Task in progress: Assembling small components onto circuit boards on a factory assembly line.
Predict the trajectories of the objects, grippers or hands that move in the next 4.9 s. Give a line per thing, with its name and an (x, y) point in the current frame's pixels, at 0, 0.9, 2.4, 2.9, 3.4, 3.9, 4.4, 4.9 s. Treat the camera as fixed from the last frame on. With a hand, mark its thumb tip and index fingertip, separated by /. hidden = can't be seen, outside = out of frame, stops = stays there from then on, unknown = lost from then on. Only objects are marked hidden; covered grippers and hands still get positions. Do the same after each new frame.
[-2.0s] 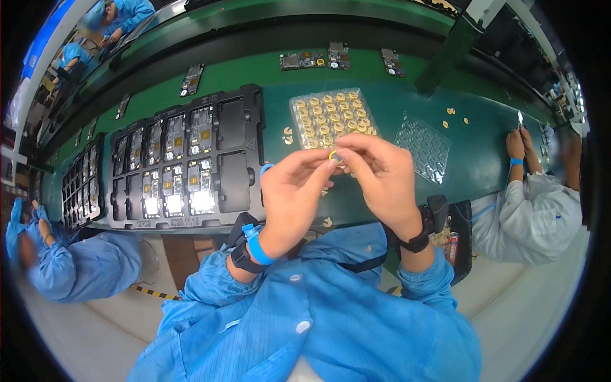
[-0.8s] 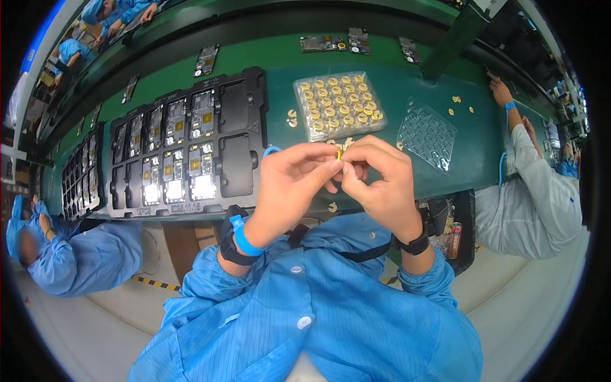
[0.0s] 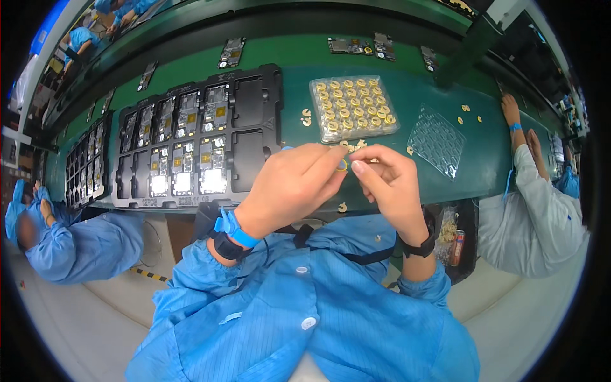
yellow-rimmed coin battery: (342, 165) (376, 163) (338, 171) (329, 166) (323, 171) (322, 175) (329, 171) (331, 176)
black circuit board: (384, 47) (405, 48) (267, 154) stops
left hand: (337, 172)/(342, 148) (395, 44)/(383, 36) (316, 183)/(315, 155) (312, 174)/(312, 160) (309, 178)/(299, 158) (308, 186)/(296, 156) (295, 184)/(300, 161) (297, 183)/(299, 170)
right hand: (354, 167)/(352, 163) (386, 169)/(385, 166) (341, 179)/(341, 176) (331, 179)/(332, 172) (327, 175)/(331, 175) (327, 177)/(334, 168) (326, 172)/(328, 168) (326, 176)/(333, 176)

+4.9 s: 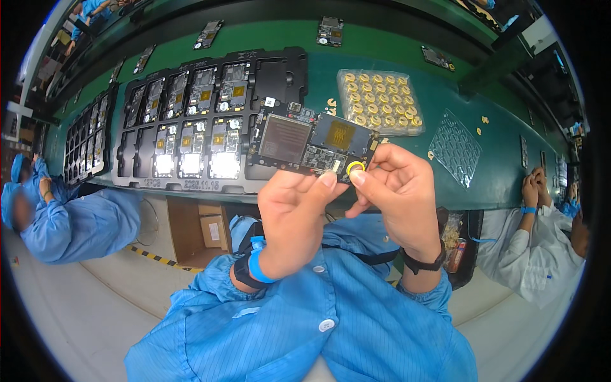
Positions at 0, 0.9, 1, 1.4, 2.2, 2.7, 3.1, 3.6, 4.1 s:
yellow-rimmed coin battery: (356, 171) (420, 70) (424, 64) (435, 43) stops
black circuit board: (312, 140) (393, 25) (389, 22) (421, 33) stops
black circuit board: (330, 32) (330, 32) (330, 32) (350, 24) (296, 141) (306, 136) (334, 105) (355, 120) (355, 123)
yellow-rimmed coin battery: hidden hidden hidden hidden hidden (412, 123) (412, 127) (362, 150) (360, 156)
left hand: (326, 176)/(328, 162) (317, 132)/(322, 113) (297, 145)/(303, 126) (310, 132)/(314, 116) (305, 163)/(293, 147) (314, 157)/(313, 148) (330, 133)/(286, 80) (358, 160)/(360, 151) (352, 162)/(354, 156)
right hand: (357, 173)/(363, 172) (401, 39)/(404, 45) (398, 42)/(406, 52) (351, 38)/(365, 24) (398, 133)/(396, 121) (422, 132)/(417, 120) (420, 127)/(412, 122) (374, 157)/(373, 145) (376, 167)/(376, 157)

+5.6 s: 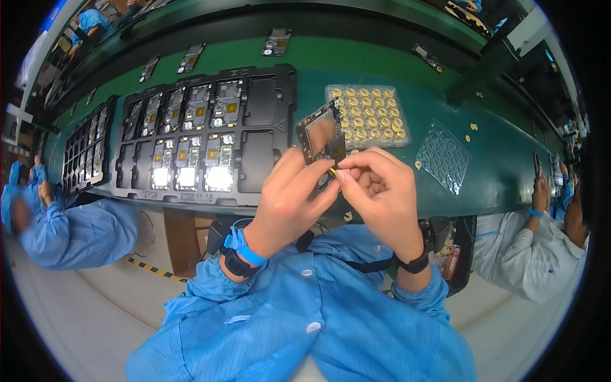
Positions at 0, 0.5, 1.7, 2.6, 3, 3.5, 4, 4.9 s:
black circuit board: (323, 139) (314, 135) (303, 141) (300, 140) (297, 138) (308, 135) (339, 115) (408, 49)
yellow-rimmed coin battery: (333, 171) (343, 167) (331, 179) (324, 179) (323, 177) (341, 170) (361, 149) (414, 85)
left hand: (332, 182)/(327, 162) (324, 178)/(326, 155) (325, 187)/(315, 159) (320, 186)/(307, 151) (316, 178)/(302, 151) (314, 172)/(320, 146) (338, 149)/(351, 132) (284, 159)/(290, 146)
right hand: (345, 176)/(349, 165) (348, 174)/(352, 172) (342, 188)/(346, 188) (337, 192)/(334, 174) (344, 183)/(352, 167) (349, 169)/(350, 175) (364, 150)/(359, 152) (409, 58)/(418, 72)

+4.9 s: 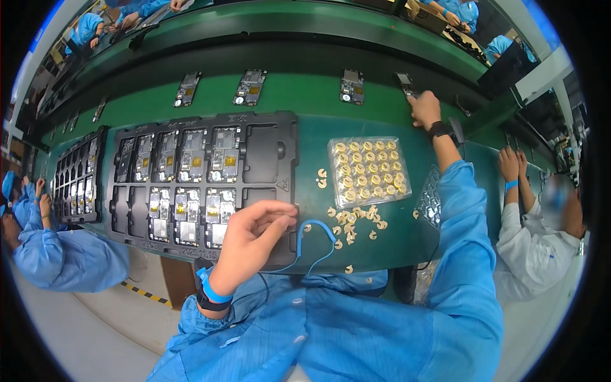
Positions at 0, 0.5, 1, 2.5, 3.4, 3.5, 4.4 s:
black circuit board: (408, 89) (434, 105) (434, 105) (434, 105) hidden hidden hidden
yellow-rimmed coin battery: (419, 145) (436, 114) (436, 114) (436, 114) hidden hidden hidden
black circuit board: (352, 87) (357, 86) (342, 219) (377, 245) (367, 243) (366, 244) (332, 242)
yellow-rimmed coin battery: hidden hidden hidden (355, 233) (350, 235) (349, 235) (332, 247)
left hand: (287, 223)/(293, 210) (314, 204)/(309, 182) (321, 221)/(322, 203) (358, 241)/(358, 236) (350, 246)/(351, 230) (350, 246)/(351, 230) (314, 256)/(328, 218)
right hand: (407, 95)/(415, 109) (349, 87)/(358, 73) (400, 187)/(403, 175) (361, 241)/(363, 235) (368, 242)/(371, 234) (363, 243)/(366, 234) (341, 251)/(343, 248)

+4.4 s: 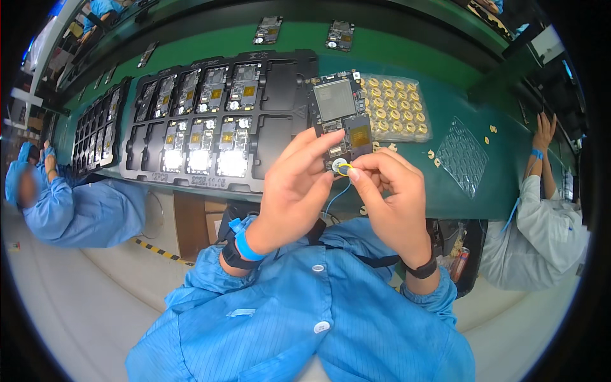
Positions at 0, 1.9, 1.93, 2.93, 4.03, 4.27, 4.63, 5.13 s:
black circuit board: (340, 122) (330, 125) (329, 124) (333, 120) (441, 52) (457, 56) stops
yellow-rimmed coin battery: (346, 169) (339, 168) (339, 168) (342, 162) (438, 65) hidden hidden hidden
black circuit board: (340, 35) (340, 35) (340, 35) (340, 35) (340, 35) (340, 35) (399, 25) (246, 74)
left hand: (326, 177)/(342, 130) (337, 178)/(338, 134) (338, 178)/(337, 134) (342, 166)/(338, 127) (368, 138)/(357, 100) (368, 147)/(359, 104) (366, 155)/(365, 125) (300, 178)/(294, 161)
right hand: (355, 173)/(357, 171) (354, 179)/(348, 162) (354, 179)/(348, 162) (361, 164)/(363, 140) (444, 65)/(449, 66) (410, 53)/(429, 46) (409, 56)/(425, 34) (278, 92)/(299, 75)

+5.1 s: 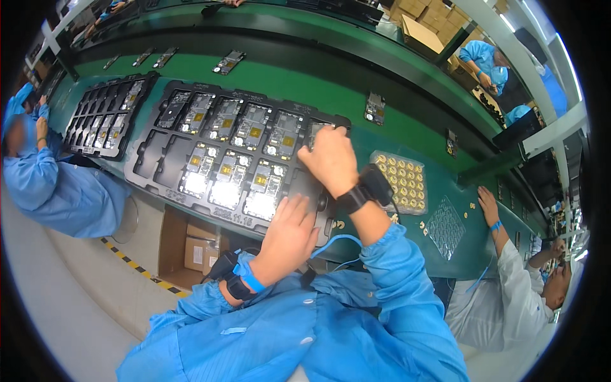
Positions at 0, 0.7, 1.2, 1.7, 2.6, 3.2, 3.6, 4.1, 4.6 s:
black circuit board: (375, 108) (377, 108) (304, 191) (308, 199) stops
clear plastic battery tray: (398, 182) (398, 182) (398, 182) (398, 182) (393, 179) (392, 178) (393, 182) (435, 163) (434, 182)
left hand: (315, 230)/(313, 215) (295, 239)/(300, 231) (296, 236)/(295, 203) (293, 218)/(301, 202) (381, 203)/(382, 173) (371, 194)/(373, 172) (373, 191)/(372, 170) (401, 201)/(400, 171) (422, 194)/(419, 187)
right hand: (308, 149)/(328, 137) (372, 110)/(385, 98) (299, 207)/(306, 198) (398, 211)/(401, 203) (411, 199)/(412, 196) (403, 206)/(406, 202) (409, 203)/(411, 202) (454, 189)/(447, 188) (469, 200)/(458, 196)

